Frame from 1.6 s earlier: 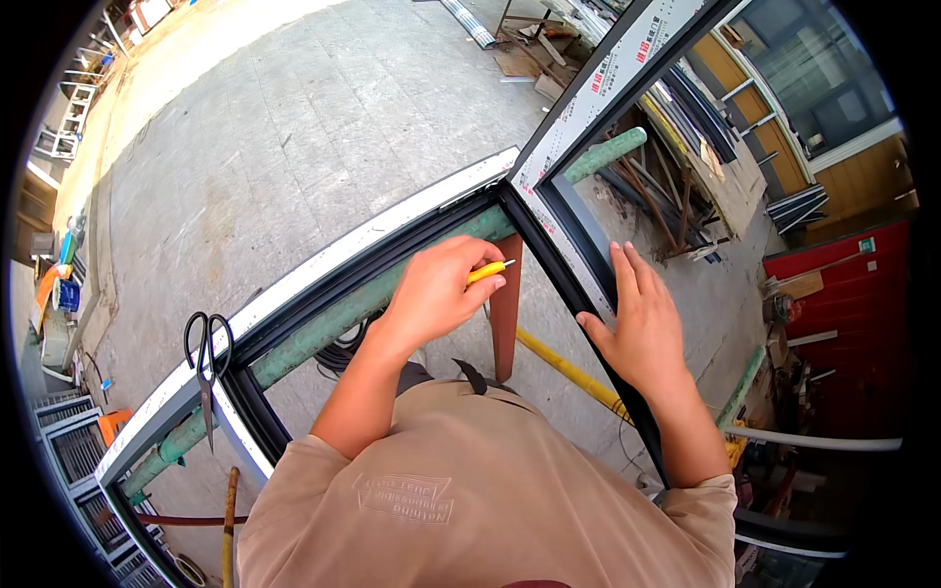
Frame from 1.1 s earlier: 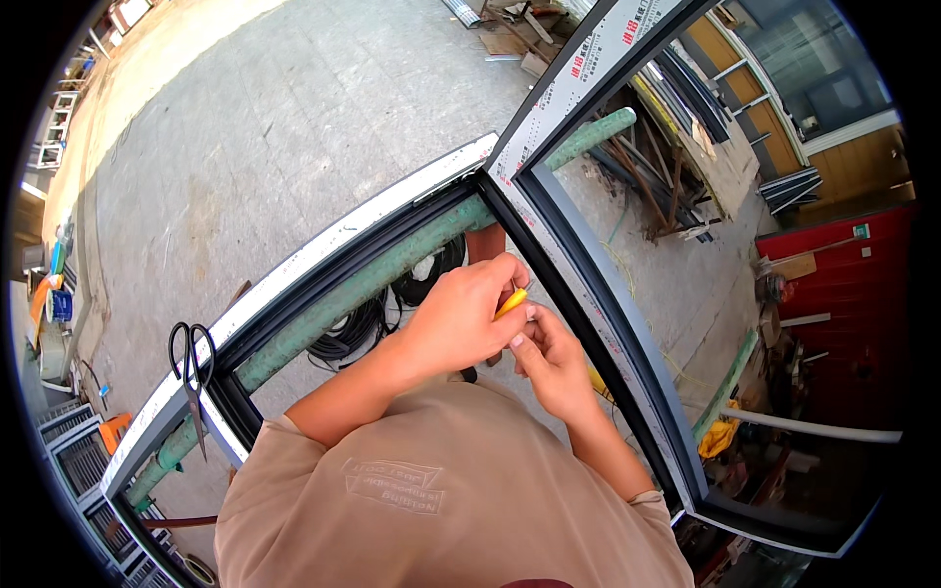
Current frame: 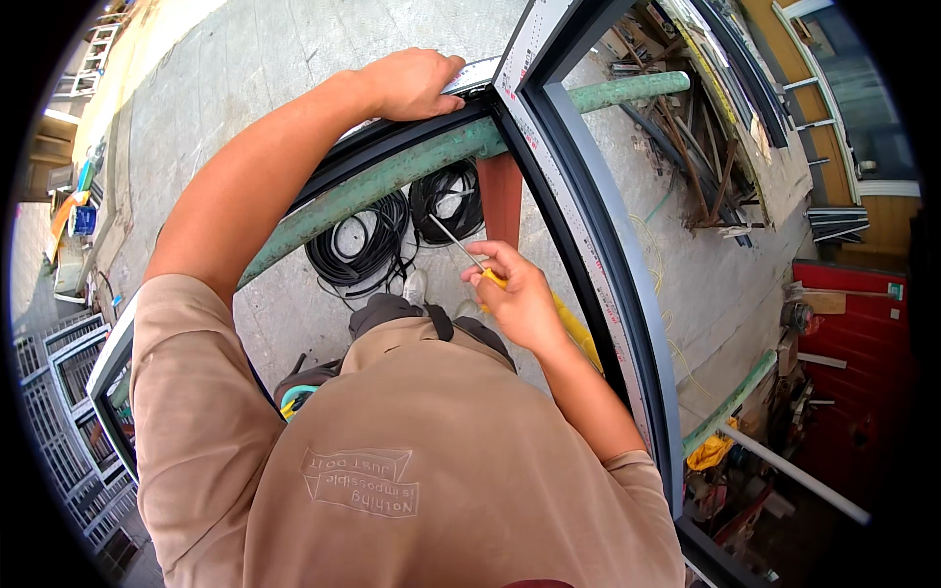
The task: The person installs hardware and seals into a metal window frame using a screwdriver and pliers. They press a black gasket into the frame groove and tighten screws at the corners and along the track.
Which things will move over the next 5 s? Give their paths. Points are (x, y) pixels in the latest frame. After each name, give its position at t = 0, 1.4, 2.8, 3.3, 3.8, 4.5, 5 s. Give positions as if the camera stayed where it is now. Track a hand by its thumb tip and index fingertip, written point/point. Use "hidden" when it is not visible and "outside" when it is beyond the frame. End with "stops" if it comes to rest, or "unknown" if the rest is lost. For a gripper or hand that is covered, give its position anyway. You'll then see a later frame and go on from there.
yellow-handled screwdriver: (482, 270) (469, 165) (456, 146) (453, 139) (461, 135) (476, 159) (486, 267)
left hand: (458, 102)/(449, 75) (460, 106)/(436, 97) (459, 104)/(434, 91) (461, 105)/(435, 94) (466, 103)/(455, 80) (471, 107)/(450, 96) (455, 95)/(450, 67)
right hand: (475, 279)/(470, 251) (463, 167)/(468, 148) (464, 173)/(462, 139) (459, 177)/(460, 137) (486, 182)/(477, 140) (476, 185)/(478, 154) (478, 277)/(485, 259)

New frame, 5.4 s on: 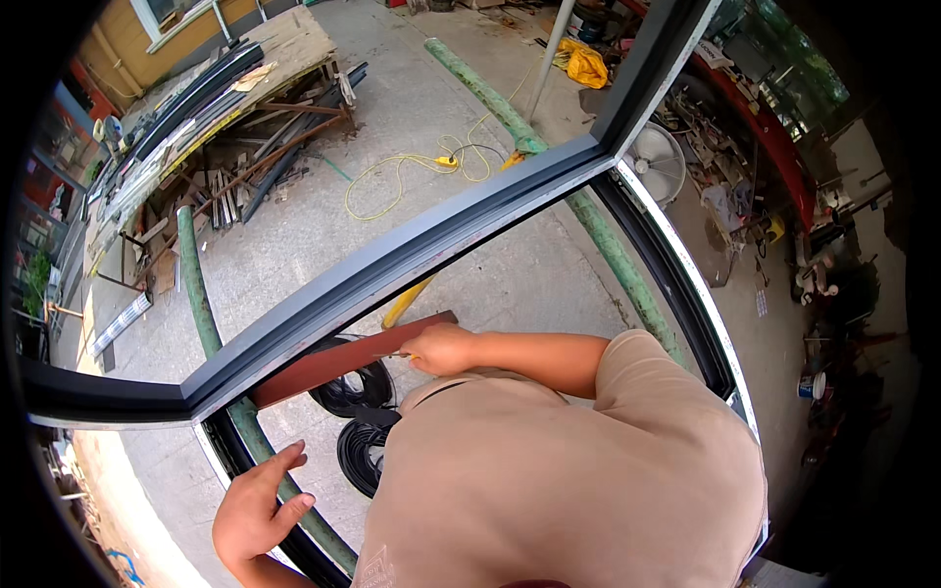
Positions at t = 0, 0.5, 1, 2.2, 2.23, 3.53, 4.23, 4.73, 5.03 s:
yellow-handled screwdriver: (407, 356) (453, 305) hidden hidden hidden (573, 197) stops
left hand: (314, 504)/(296, 452) (485, 331)/(488, 295) (498, 270)/(506, 285) (574, 216)/(554, 184) (574, 217)/(555, 186) (583, 203)/(576, 180) stops
right hand: (414, 368)/(407, 358) (461, 324)/(460, 319) (514, 307)/(511, 285) (595, 199)/(620, 195) (596, 199)/(620, 195) (598, 197)/(622, 196) (620, 218)/(638, 206) (621, 214)/(639, 205) (621, 214)/(635, 212)

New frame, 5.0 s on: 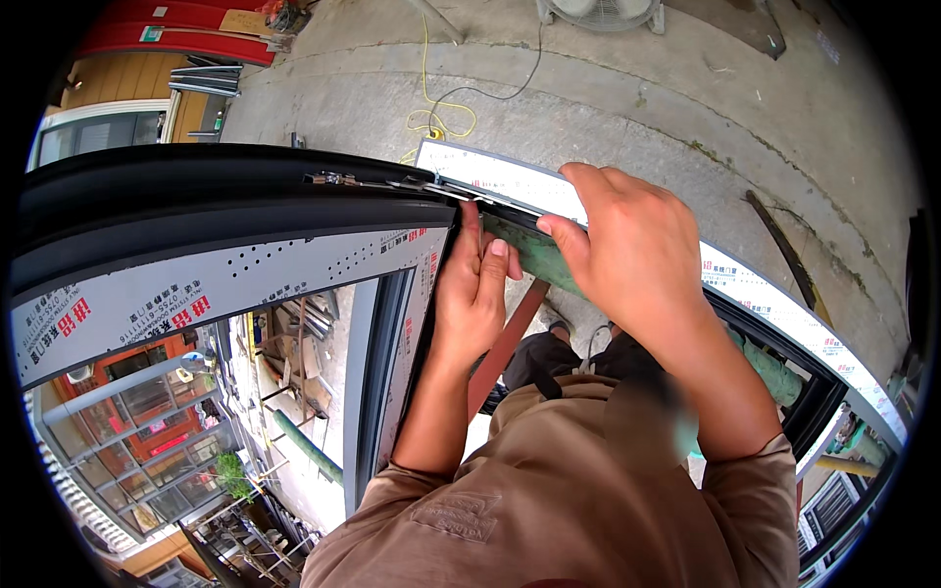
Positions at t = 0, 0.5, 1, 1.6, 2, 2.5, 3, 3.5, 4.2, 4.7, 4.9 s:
yellow-handled screwdriver: (482, 244) (483, 243) (473, 256) (470, 286) (517, 347) (550, 412) (559, 394) (539, 337) (533, 283) (535, 282) (526, 290)
left hand: (499, 239)/(478, 198) (500, 238)/(476, 197) (492, 250)/(460, 204) (497, 266)/(458, 225) (520, 322)/(541, 302) (557, 389)/(586, 387) (565, 384)/(592, 378) (543, 344)/(564, 301) (533, 292)/(545, 262) (538, 291)/(541, 261) (537, 291)/(548, 264)
right hand: (557, 230)/(583, 198) (556, 240)/(585, 192) (554, 243)/(578, 185) (554, 228)/(575, 218) (550, 237)/(578, 209) (558, 228)/(586, 194) (569, 224)/(601, 195) (574, 219)/(606, 179) (575, 217)/(604, 172) stops

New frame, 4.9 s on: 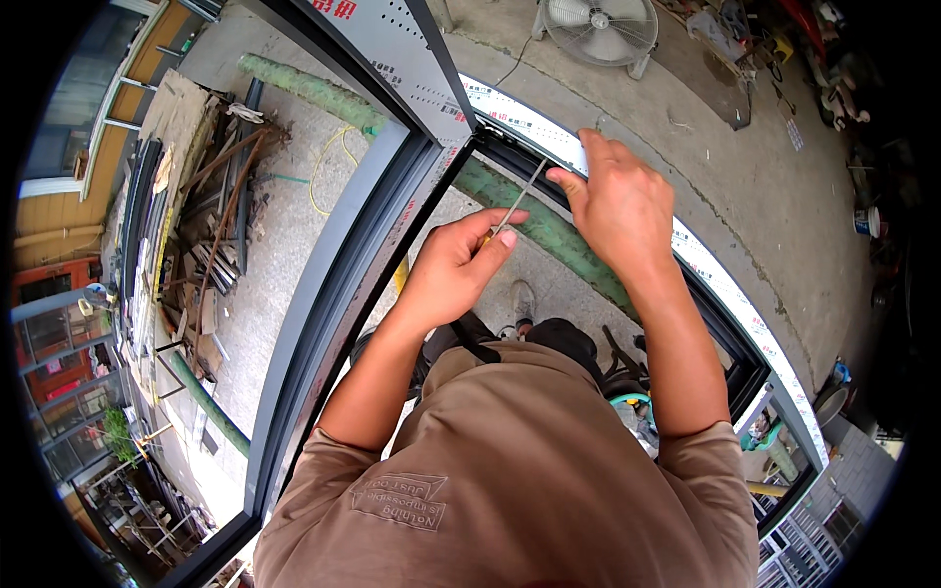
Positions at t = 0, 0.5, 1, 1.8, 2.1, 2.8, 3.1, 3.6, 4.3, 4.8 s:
yellow-handled screwdriver: (494, 234) (484, 237) (479, 236) (480, 246) (493, 231) (491, 230) (493, 226) (493, 223) (444, 284) (463, 265)
left hand: (507, 235)/(518, 215) (500, 252)/(488, 202) (492, 238)/(482, 212) (496, 244)/(493, 241) (478, 227)/(502, 251) (476, 224)/(501, 247) (475, 223)/(498, 245) (479, 219)/(499, 238) (444, 290)/(463, 271) (456, 249)/(474, 243)
right hand: (556, 175)/(590, 144) (555, 174)/(588, 144) (553, 178)/(589, 147) (551, 188)/(585, 146) (551, 189)/(585, 149) (554, 184)/(583, 152) (555, 181)/(582, 157) (553, 183)/(580, 154) (543, 172)/(571, 144) (464, 302)/(477, 265)

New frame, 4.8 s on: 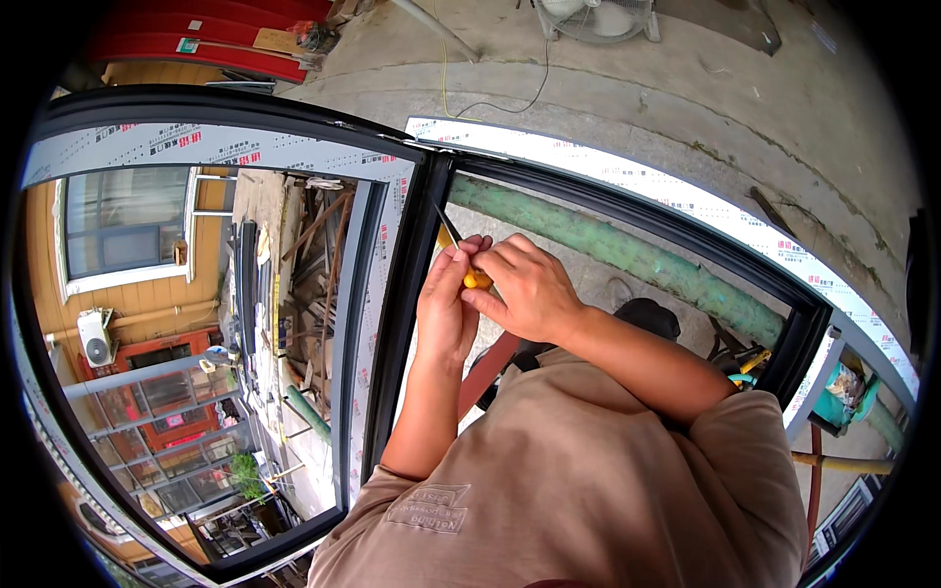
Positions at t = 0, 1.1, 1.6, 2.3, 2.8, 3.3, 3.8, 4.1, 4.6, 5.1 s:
yellow-handled screwdriver: (466, 265) (481, 233) (496, 225) (485, 227) (491, 232) (502, 236) (459, 256) (455, 274) (459, 292) (440, 394)
left hand: (458, 253)/(474, 244) (378, 301)/(348, 270) (386, 300)/(350, 270) (380, 310)/(343, 277) (388, 313)/(349, 276) (398, 310)/(350, 269) (482, 293)/(459, 259) (465, 289)/(475, 275) (468, 308)/(480, 307) (447, 403)/(459, 399)
right hand: (471, 295)/(479, 262) (476, 246)/(501, 243) (487, 239)/(517, 237) (482, 248)/(502, 233) (485, 255)/(508, 238) (494, 258)/(513, 237) (472, 278)/(471, 252) (482, 301)/(465, 257) (483, 329)/(464, 298) (466, 404)/(445, 389)

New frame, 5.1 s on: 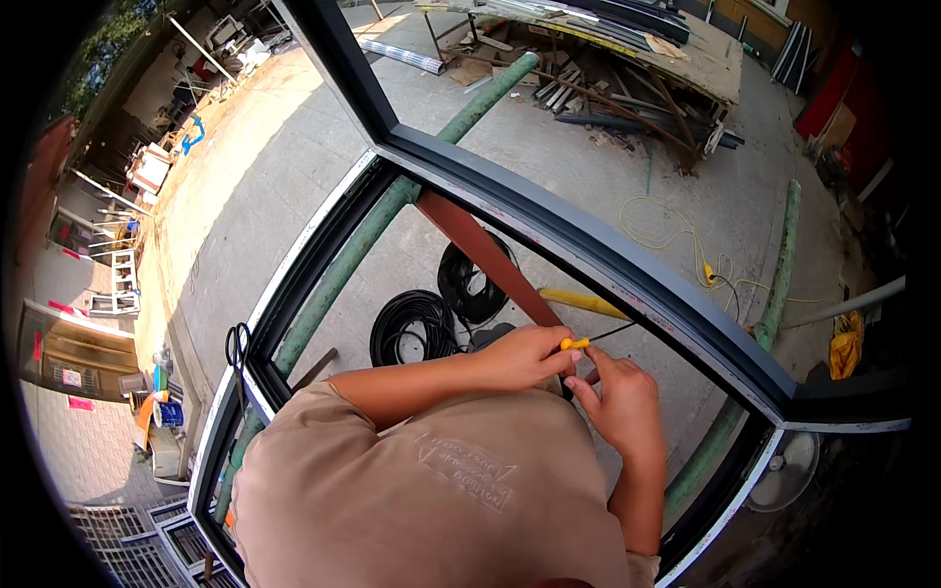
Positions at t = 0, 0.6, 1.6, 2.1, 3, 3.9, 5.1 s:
yellow-handled screwdriver: (582, 343) (430, 271) (382, 212) hidden hidden (389, 185) (390, 192)
left hand: (577, 358)/(568, 356) (426, 275)/(422, 288) (382, 220)/(375, 222) (401, 242)/(394, 241) (404, 244)/(395, 240) (392, 196)/(392, 200) (391, 205)/(391, 205)
right hand: (575, 382)/(592, 357) (448, 205)/(448, 163) (410, 251)/(420, 238) (419, 249)/(429, 244) (428, 152)/(433, 124) (443, 166)/(460, 119) (444, 164)/(465, 115)

